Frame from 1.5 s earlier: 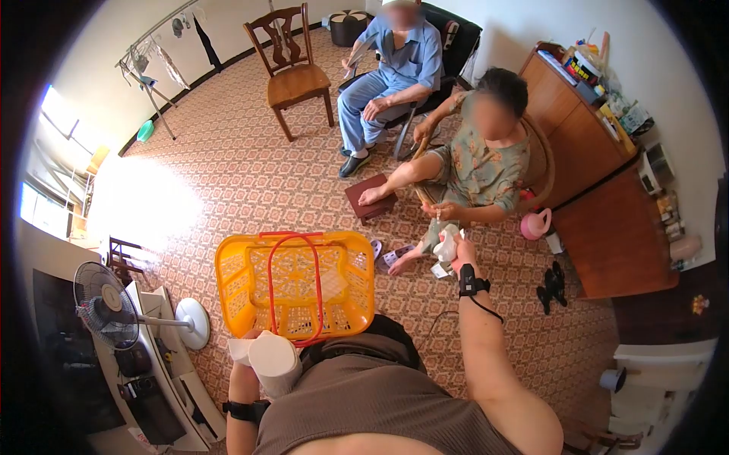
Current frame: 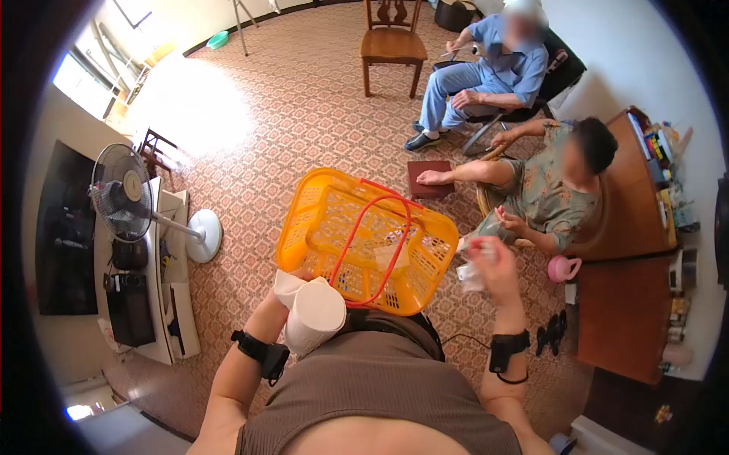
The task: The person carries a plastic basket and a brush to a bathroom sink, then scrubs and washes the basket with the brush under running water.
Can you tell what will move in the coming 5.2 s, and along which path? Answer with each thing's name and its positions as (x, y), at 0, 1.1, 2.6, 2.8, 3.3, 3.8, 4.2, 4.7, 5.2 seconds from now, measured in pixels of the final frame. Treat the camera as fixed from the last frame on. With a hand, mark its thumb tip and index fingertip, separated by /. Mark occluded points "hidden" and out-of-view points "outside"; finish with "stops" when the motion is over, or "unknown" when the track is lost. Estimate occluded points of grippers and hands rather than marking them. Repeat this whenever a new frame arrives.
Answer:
yellow plastic basket with red handles: (367, 242) (435, 343) outside outside outside outside outside outside outside
white toilet paper roll: (313, 316) (334, 333) outside outside outside outside outside outside outside
crumpled white tissue: (472, 264) (408, 414) outside outside outside outside outside outside outside
small white paper slip: (391, 255) (435, 370) hidden hidden outside outside outside outside hidden
left hand: (320, 258)/(325, 253) (371, 314)/(397, 303) outside outside outside outside outside outside outside
right hand: (472, 250)/(471, 244) (395, 420)/(417, 405) outside outside outside outside outside outside outside

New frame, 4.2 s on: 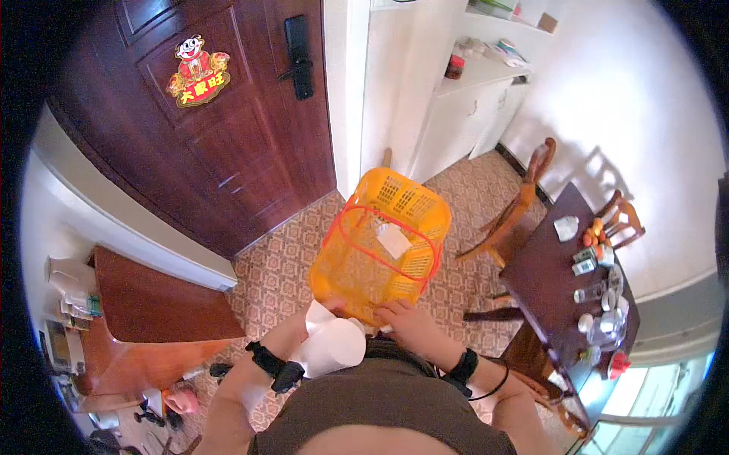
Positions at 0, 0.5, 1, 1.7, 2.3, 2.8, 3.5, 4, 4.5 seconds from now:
yellow plastic basket with red handles: (382, 248) (383, 160) (379, 118) (390, 100) (387, 105) (361, 116) (358, 122) (356, 125) (347, 122)
white toilet paper roll: (331, 347) (334, 231) (339, 167) (383, 146) (375, 165) (369, 181) (366, 183) stops
crumpled white tissue: (385, 329) (439, 156) (392, 134) (373, 95) hidden hidden hidden hidden (353, 111)
small white paper slip: (393, 240) (399, 143) hidden hidden hidden hidden hidden hidden hidden
left hand: (354, 309)/(364, 305) (342, 201)/(352, 206) (345, 145)/(354, 149) (384, 127)/(385, 134) (367, 138)/(366, 143) (350, 153)/(349, 157) (348, 156)/(349, 161) stops
right hand: (386, 336)/(380, 315) (423, 139)/(423, 136) (392, 134)/(389, 125) (371, 95)/(371, 85) (342, 106)/(338, 100) (334, 112)/(330, 106) (326, 118)/(322, 113) (318, 123)/(314, 119) (343, 108)/(338, 105)

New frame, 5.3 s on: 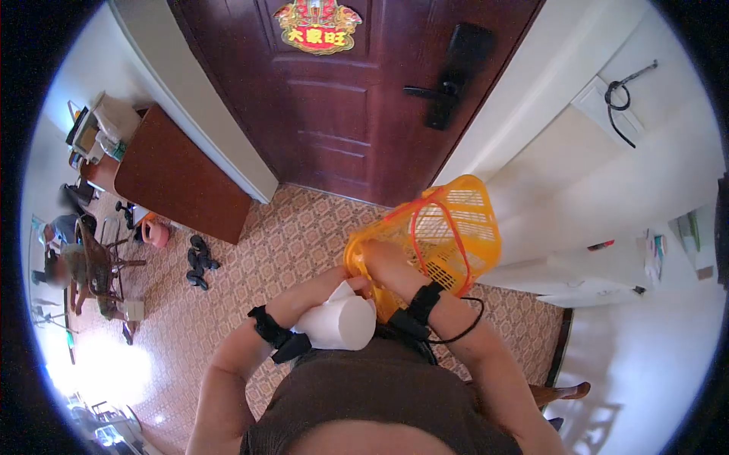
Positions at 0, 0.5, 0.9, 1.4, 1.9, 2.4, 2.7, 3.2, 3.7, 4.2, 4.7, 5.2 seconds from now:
yellow plastic basket with red handles: (426, 245) (427, 243) (428, 244) (428, 240) (430, 241) (430, 243) (425, 242) (432, 242) (434, 228) (442, 235) (446, 240) (452, 235)
crumpled white tissue: hidden hidden (363, 249) (361, 249) (360, 251) (360, 253) (373, 260) (389, 280) (415, 310) (588, 324) (566, 296) (555, 267)
thin wooden stick: hidden hidden hidden hidden hidden hidden hidden hidden hidden (601, 296) (580, 270) hidden
left hand: (372, 287)/(369, 298) (372, 281)/(371, 294) (370, 283)/(370, 291) (371, 281)/(372, 290) (373, 286)/(372, 291) (374, 284)/(374, 290) (368, 280)/(368, 287) (377, 283)/(379, 283) (375, 283)/(378, 279) (370, 286)/(372, 282) (355, 288)/(359, 282) (367, 289)/(372, 293)
right hand: (364, 254)/(366, 250) (361, 259)/(362, 249) (356, 253)/(358, 242) (360, 248)/(361, 238) (361, 252)/(361, 244) (352, 259)/(350, 254) (368, 257)/(369, 237) (382, 265)/(382, 254) (410, 307)/(414, 295) (641, 328)/(633, 323) (603, 283)/(602, 284) (552, 254)/(557, 254)

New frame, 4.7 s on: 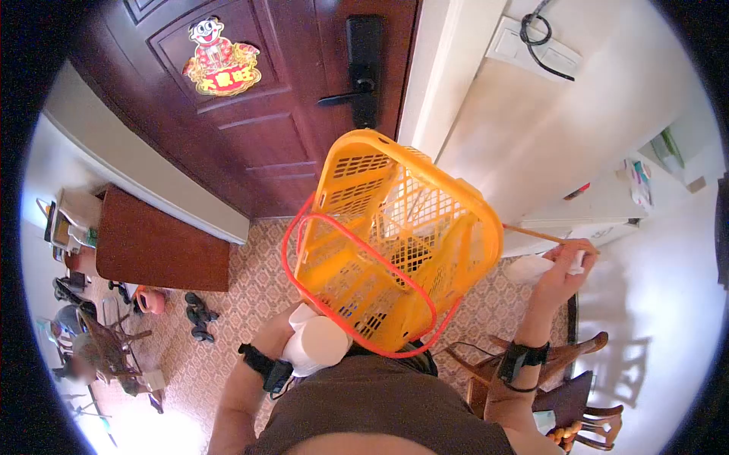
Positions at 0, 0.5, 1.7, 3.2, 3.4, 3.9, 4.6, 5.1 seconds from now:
yellow plastic basket with red handles: (393, 241) (390, 238) (321, 255) (384, 253) (386, 242) (403, 248) (413, 256) (416, 259)
white toilet paper roll: (318, 345) (315, 345) (305, 358) (334, 350) (334, 350) (338, 348) (344, 346) (343, 342)
crumpled white tissue: (533, 267) (512, 239) (455, 275) (433, 231) (409, 234) hidden hidden (439, 214)
thin wooden stick: (541, 235) hidden (432, 259) hidden hidden hidden hidden hidden
left hand: (314, 313)/(320, 306) (320, 314)/(330, 314) (302, 319)/(307, 322) (344, 308)/(345, 300) (341, 306)/(342, 294) (345, 306)/(341, 287) (355, 306)/(356, 289) (354, 301)/(354, 284)
right hand: (573, 242)/(573, 244) (504, 226)/(510, 225) (458, 255)/(466, 255) (426, 240)/(438, 232) (413, 235)/(413, 225) (444, 244)/(439, 235) (446, 214)/(445, 209) (431, 206)/(438, 200)

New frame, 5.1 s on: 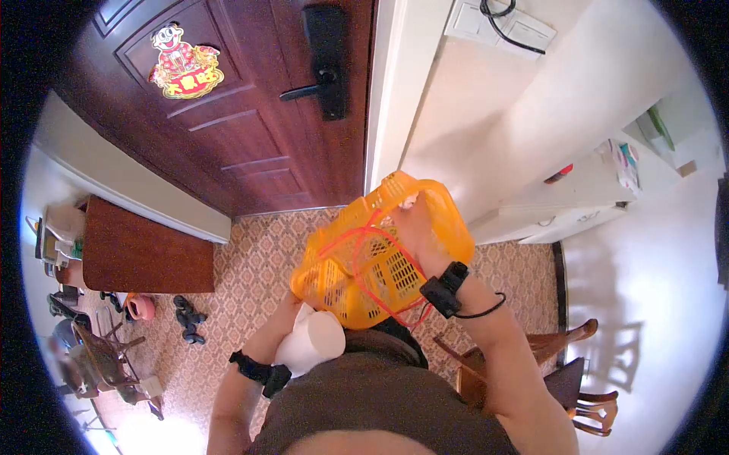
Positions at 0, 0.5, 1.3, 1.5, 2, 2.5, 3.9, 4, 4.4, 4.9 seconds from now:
yellow plastic basket with red handles: (383, 253) (381, 248) (368, 248) (360, 243) (347, 241) (323, 234) (290, 247) (280, 253) (222, 275) (214, 303)
white toilet paper roll: (312, 341) (312, 341) (311, 351) (310, 351) (304, 348) (296, 341) (288, 362) (283, 366) (240, 382) (219, 396)
crumpled white tissue: (406, 205) (393, 188) hidden hidden hidden (358, 198) hidden hidden hidden hidden
left hand: (320, 299)/(321, 282) (323, 302)/(325, 285) (318, 309)/(321, 291) (313, 307)/(317, 298) (299, 300)/(297, 284) (295, 291)/(298, 279) (269, 317)/(277, 307) (263, 323)/(271, 313) (216, 341)/(227, 329) (204, 356)/(215, 351)
right hand: (396, 197)/(404, 190) (403, 202)/(405, 188) (363, 192)/(367, 187) (353, 191)/(358, 186) (337, 187)/(341, 182) (365, 192)/(363, 173) (392, 223)/(390, 218) (374, 229)/(371, 223) (285, 272)/(284, 259) (247, 368)/(235, 355)

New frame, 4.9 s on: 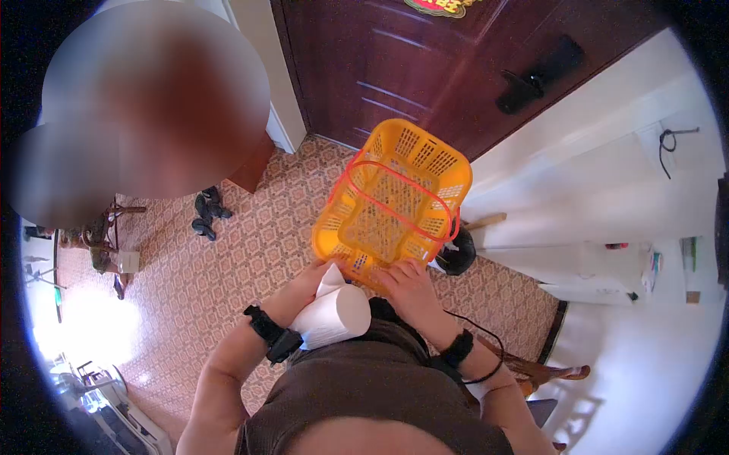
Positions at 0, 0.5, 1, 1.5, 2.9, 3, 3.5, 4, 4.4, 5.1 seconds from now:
yellow plastic basket with red handles: (393, 205) (383, 241) (245, 306) (170, 400) outside outside outside outside outside outside
white toilet paper roll: (335, 316) (326, 351) (275, 428) outside outside outside outside stops
blue strap: hidden (299, 307) (251, 425) outside outside outside outside outside outside outside
left hand: (344, 260)/(356, 259) (304, 304)/(320, 318) (278, 442)/(259, 422) outside outside outside outside outside outside outside
right hand: (387, 290)/(379, 272) (404, 270)/(410, 263) (272, 317)/(266, 301) (181, 397)/(175, 393) outside outside outside outside outside outside

